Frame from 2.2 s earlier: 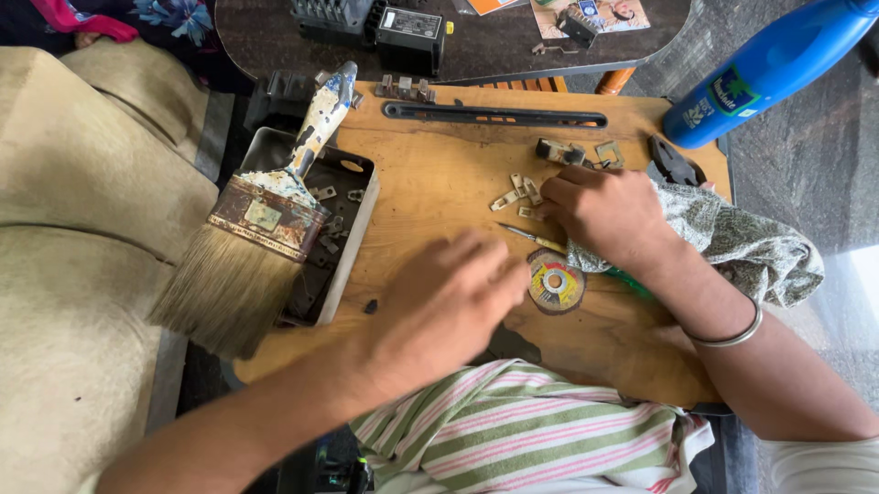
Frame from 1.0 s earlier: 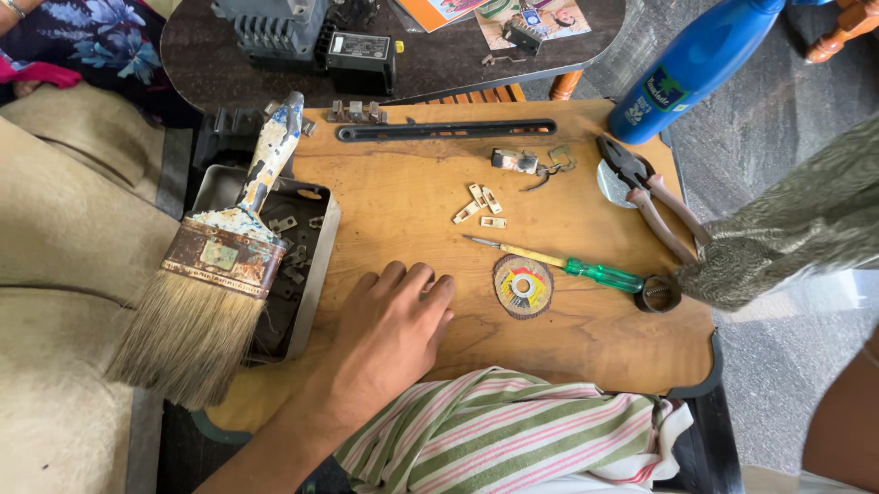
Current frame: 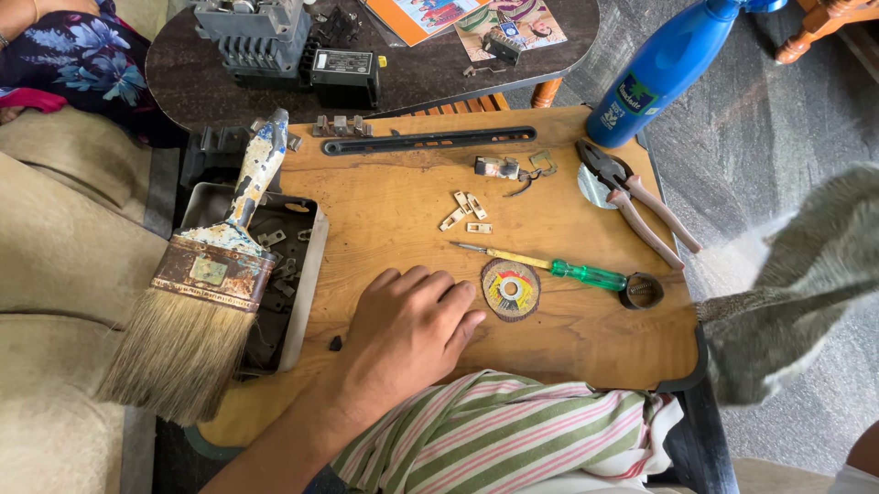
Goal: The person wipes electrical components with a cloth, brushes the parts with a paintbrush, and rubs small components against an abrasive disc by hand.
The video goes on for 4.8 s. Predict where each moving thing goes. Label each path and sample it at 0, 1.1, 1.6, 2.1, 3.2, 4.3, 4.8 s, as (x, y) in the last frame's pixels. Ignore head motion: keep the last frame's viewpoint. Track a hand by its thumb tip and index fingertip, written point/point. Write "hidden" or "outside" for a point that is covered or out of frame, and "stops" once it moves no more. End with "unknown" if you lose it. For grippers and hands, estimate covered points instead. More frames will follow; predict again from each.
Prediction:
grey patterned cloth: (797, 288) (623, 408) stops
green-handled screwdriver: (552, 266) (552, 266) (552, 266) (523, 259) (549, 192) stops
small abrasive disc with yellow label: (510, 288) (510, 288) (510, 288) (510, 288) (510, 288) (511, 213) (501, 223)
small slotted metal contact strip: (453, 218) (453, 218) hidden hidden (451, 184) (497, 196) (511, 217)
left hand: (481, 323)/(465, 298) (455, 247)/(459, 241) (443, 228)/(447, 210) (447, 210)/(445, 210) (449, 188)/(446, 184) (479, 215)/(487, 206) (497, 227)/(497, 215)
right hand: (795, 249)/(805, 222) (498, 299)/(501, 280) (504, 305)/(510, 282) (523, 269)/(519, 250) (513, 231)/(512, 216) (514, 247)/(513, 248) (523, 229)/(528, 215)

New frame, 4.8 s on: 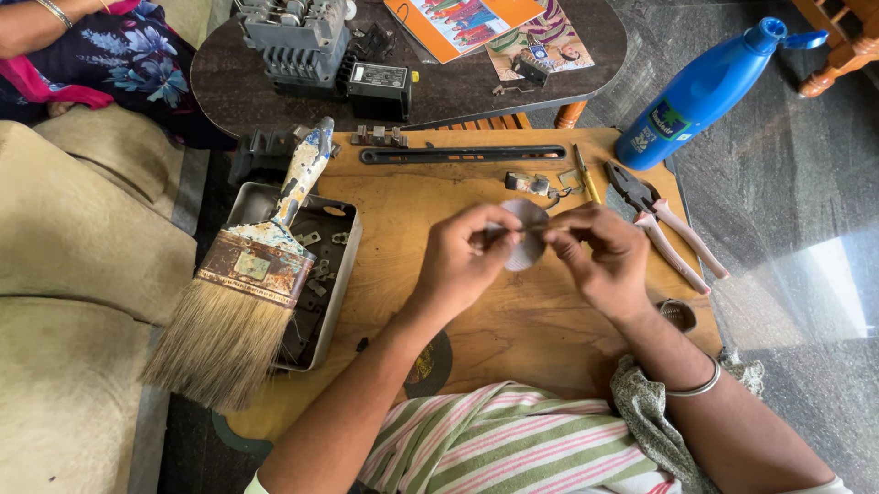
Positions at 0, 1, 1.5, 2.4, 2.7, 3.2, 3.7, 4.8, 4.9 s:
small abrasive disc with yellow label: (522, 235) (496, 242) (494, 243) (496, 236) (489, 240) (496, 243) (497, 249) (502, 239) (501, 242)
small slotted metal contact strip: (533, 229) (512, 245) (504, 253) (523, 230) hidden hidden hidden (522, 241) (521, 242)
left hand: (519, 239)/(518, 227) (474, 204)/(528, 203) (472, 205)/(525, 208) (466, 207)/(521, 194) (459, 207)/(520, 190) (463, 207)/(530, 193) (462, 213)/(529, 200) (465, 205)/(531, 189) (467, 205)/(534, 194)
right hand: (544, 242)/(550, 228) (522, 264)/(517, 246) (513, 277)/(511, 257) (512, 268)/(514, 257) (510, 271)/(513, 258) (512, 274)/(518, 260) (511, 278)/(515, 264) (517, 268)/(520, 256) (512, 273)/(517, 263)

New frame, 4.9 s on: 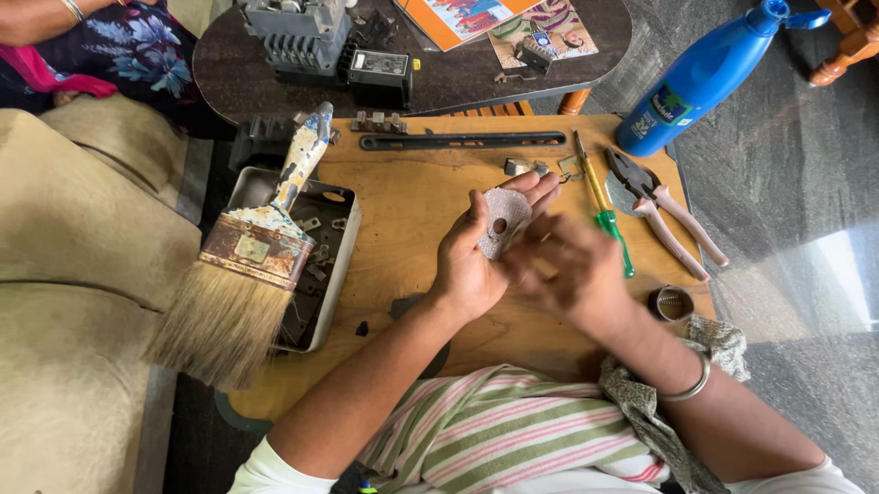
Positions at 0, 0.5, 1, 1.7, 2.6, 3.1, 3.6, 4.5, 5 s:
small slotted metal contact strip: (521, 226) (517, 230) (506, 239) hidden (531, 207) hidden hidden hidden hidden

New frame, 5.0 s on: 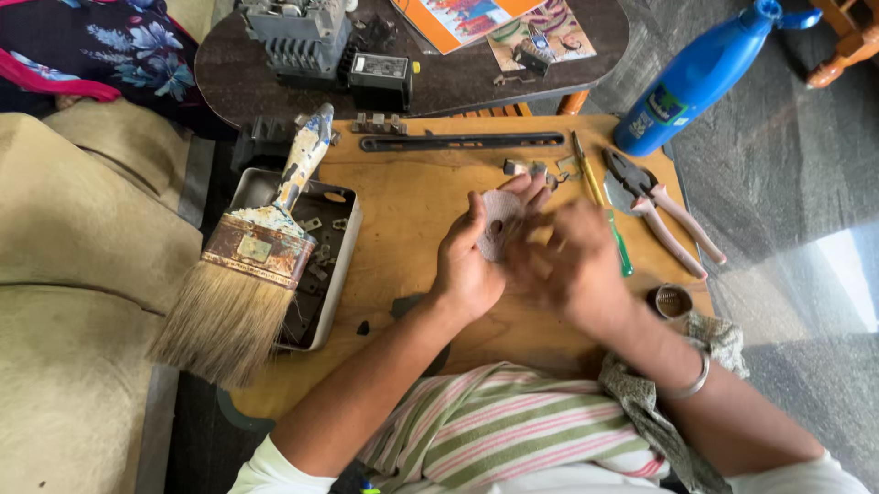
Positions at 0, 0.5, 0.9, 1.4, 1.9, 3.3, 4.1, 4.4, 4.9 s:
small slotted metal contact strip: hidden (535, 212) (543, 198) (530, 214) (525, 207) (521, 216) (511, 227) (517, 220) (510, 237)
left hand: (468, 192)/(526, 177) (460, 190)/(522, 172) (460, 190)/(517, 176) (494, 201)/(517, 192) (510, 212)/(513, 199) (495, 206)/(497, 208) (482, 198)/(487, 203) (486, 199)/(489, 199) (483, 194)/(484, 195)
right hand: (515, 251)/(517, 242) (547, 223)/(549, 211) (572, 190)/(564, 200) (557, 198)/(549, 211) (545, 210)/(537, 197) (535, 229)/(538, 231) (530, 236)/(535, 237) (535, 232)/(538, 235) (527, 246)/(533, 248)

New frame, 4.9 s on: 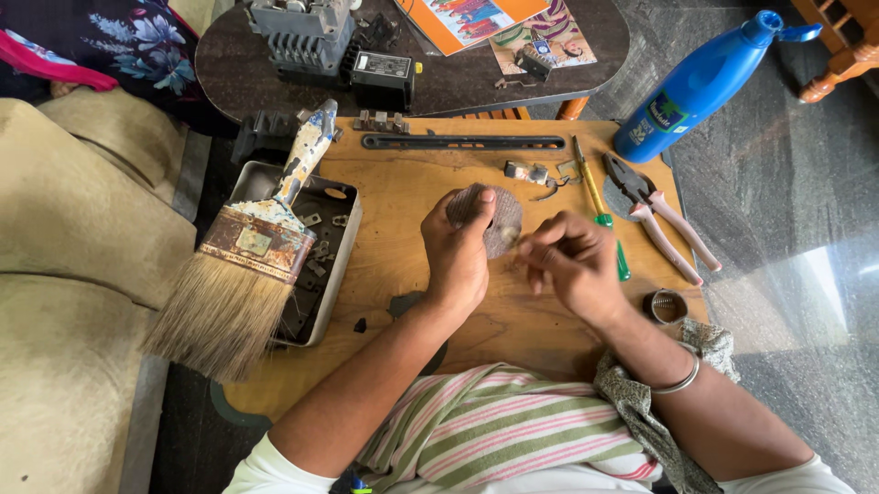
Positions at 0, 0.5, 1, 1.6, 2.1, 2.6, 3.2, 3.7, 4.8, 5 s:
small slotted metal contact strip: (511, 237) (510, 235) (508, 240) (535, 221) (535, 223) (527, 216) (537, 206) (516, 219) (515, 232) (515, 232)
left hand: (486, 194)/(486, 195) (487, 193)/(489, 196) (485, 190)/(486, 195) (479, 192)/(482, 198) (486, 195)/(487, 203) (493, 196)/(500, 200) (489, 195)/(497, 198) (485, 200)/(511, 189) (490, 206)/(511, 207) (491, 207)/(511, 209)
right hand: (527, 247)/(533, 250) (526, 244)/(535, 249) (528, 248)/(536, 251) (550, 231)/(560, 229) (537, 236)/(554, 232) (534, 235)/(546, 223) (560, 212)/(552, 215) (519, 239)/(521, 226) (524, 247)/(519, 230) (522, 250)/(520, 232)

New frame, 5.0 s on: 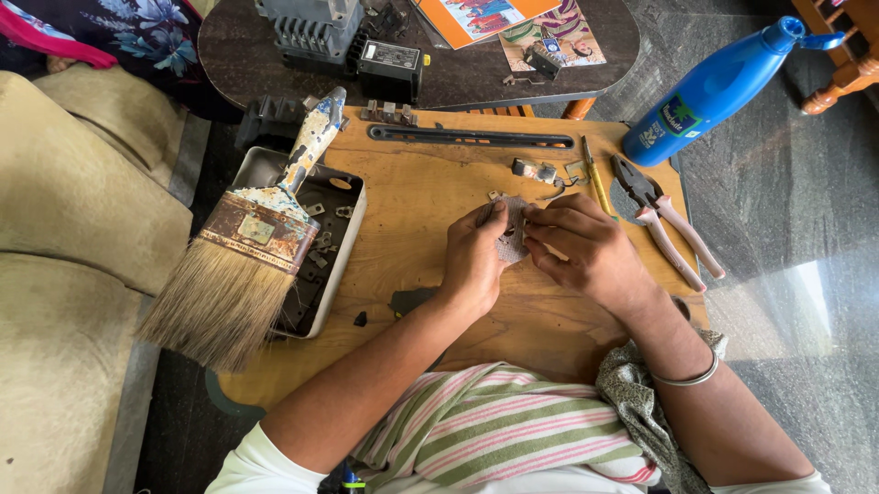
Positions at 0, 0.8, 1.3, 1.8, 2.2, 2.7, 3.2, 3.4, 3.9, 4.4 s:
small slotted metal contact strip: (525, 231) hidden hidden hidden hidden (511, 233) (509, 237) (508, 241) (508, 234) (511, 233)
right hand: (530, 248)/(529, 231) (521, 246)/(521, 232) (516, 252)/(518, 240) (518, 251)/(522, 242) (522, 253)/(525, 246) (515, 266)/(513, 255) (520, 251)/(518, 231) (517, 251)/(517, 237) stops

